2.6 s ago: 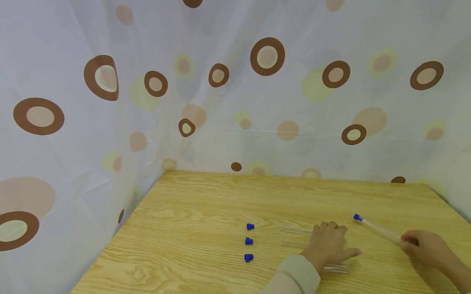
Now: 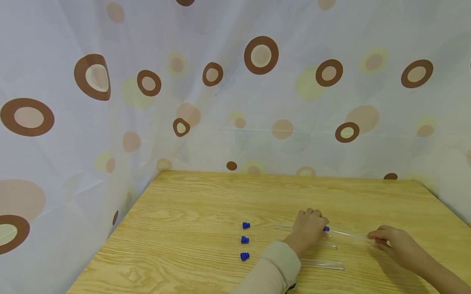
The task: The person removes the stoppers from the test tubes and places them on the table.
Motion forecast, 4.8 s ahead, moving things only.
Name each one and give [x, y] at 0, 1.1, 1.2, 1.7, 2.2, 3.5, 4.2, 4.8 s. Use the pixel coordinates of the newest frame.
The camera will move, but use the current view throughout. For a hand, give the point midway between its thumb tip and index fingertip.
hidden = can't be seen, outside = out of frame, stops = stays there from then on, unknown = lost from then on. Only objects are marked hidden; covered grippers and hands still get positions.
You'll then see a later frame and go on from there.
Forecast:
clear test tube: [352, 235] [344, 232] [344, 232] [345, 227] [342, 225] [323, 230] [313, 228] [302, 227]
blue stopper: [325, 229] [318, 226] [318, 226] [316, 222] [312, 220] [292, 224] [284, 223] [273, 222]
left hand: [330, 227] [321, 225] [320, 225] [317, 222] [313, 220] [296, 224] [287, 222] [277, 221]
right hand: [369, 240] [363, 236] [363, 236] [362, 229] [361, 227] [343, 231] [334, 230] [324, 229]

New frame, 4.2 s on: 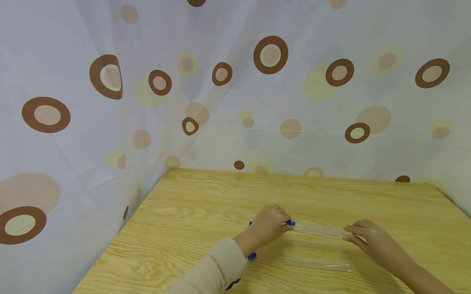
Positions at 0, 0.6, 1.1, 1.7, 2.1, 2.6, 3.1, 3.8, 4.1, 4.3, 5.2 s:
clear test tube: [321, 229] [310, 227] [307, 227] [306, 226] [305, 225] [305, 225] [305, 226] [303, 227] [302, 225] [303, 224] [302, 220]
blue stopper: [291, 223] [280, 222] [277, 223] [276, 221] [276, 221] [275, 221] [275, 222] [273, 223] [272, 220] [271, 218] [266, 213]
left hand: [294, 222] [284, 221] [282, 222] [281, 221] [280, 221] [280, 220] [278, 222] [277, 223] [276, 220] [275, 219] [271, 213]
right hand: [342, 231] [332, 230] [329, 228] [328, 228] [327, 228] [328, 228] [326, 229] [326, 227] [326, 226] stops

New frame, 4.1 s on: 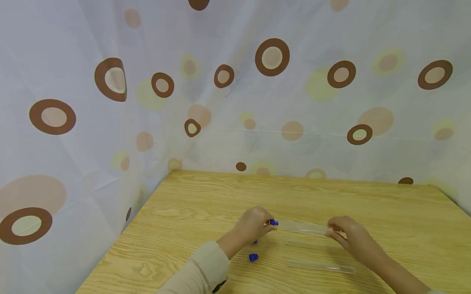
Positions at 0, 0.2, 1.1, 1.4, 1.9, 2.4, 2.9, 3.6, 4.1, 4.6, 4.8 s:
clear test tube: [304, 227] [304, 226] [303, 222] [304, 220] [305, 216] [306, 215] [307, 215] [309, 217] stops
blue stopper: [274, 222] [273, 220] [267, 215] [263, 212] [260, 211] [256, 209] [255, 209] [254, 211] [256, 214] stops
left hand: [278, 222] [277, 221] [273, 215] [269, 212] [265, 210] [262, 209] [260, 209] [260, 211] [261, 214] stops
right hand: [328, 228] [327, 227] [328, 225] [329, 223] [329, 220] [329, 219] [328, 217] [329, 220] stops

